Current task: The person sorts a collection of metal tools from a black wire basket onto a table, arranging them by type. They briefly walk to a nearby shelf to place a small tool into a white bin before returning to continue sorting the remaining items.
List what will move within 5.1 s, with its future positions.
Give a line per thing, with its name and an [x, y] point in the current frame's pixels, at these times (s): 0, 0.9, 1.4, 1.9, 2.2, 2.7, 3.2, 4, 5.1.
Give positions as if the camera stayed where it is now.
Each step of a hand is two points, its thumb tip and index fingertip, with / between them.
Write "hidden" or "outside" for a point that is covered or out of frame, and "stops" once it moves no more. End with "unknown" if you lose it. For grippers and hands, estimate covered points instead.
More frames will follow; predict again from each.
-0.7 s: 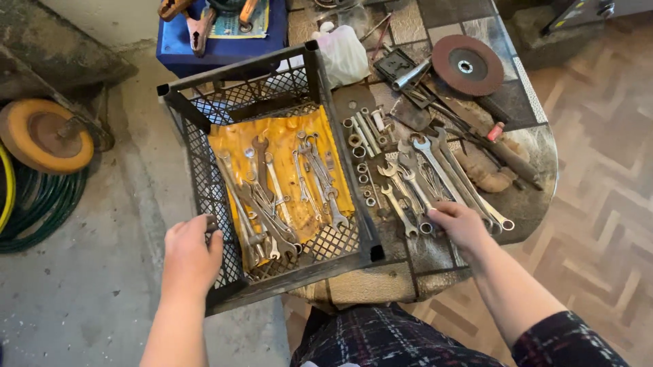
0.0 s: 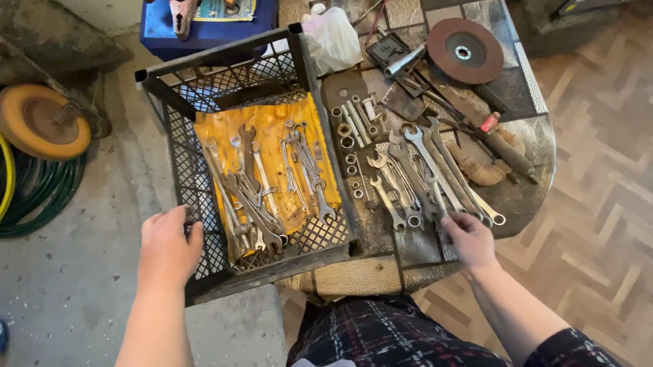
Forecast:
long tarnished steel wrench: [309, 163] [309, 163] [309, 163] [298, 155] [297, 153] [287, 145] [411, 146] [422, 180] [456, 168]
left hand: [199, 228]/[189, 216] [199, 226]/[189, 213] [195, 227]/[189, 220] [208, 233]/[202, 237] [213, 237]/[208, 232] [213, 237]/[212, 230] [213, 233]/[215, 221] stops
right hand: [441, 219]/[446, 216] [455, 190]/[457, 188] [292, 141]/[294, 157] [304, 164]/[303, 171] [300, 167]/[301, 173] [279, 154]/[287, 152] [405, 160]/[409, 151] [418, 185]/[416, 185] [464, 190]/[472, 194]

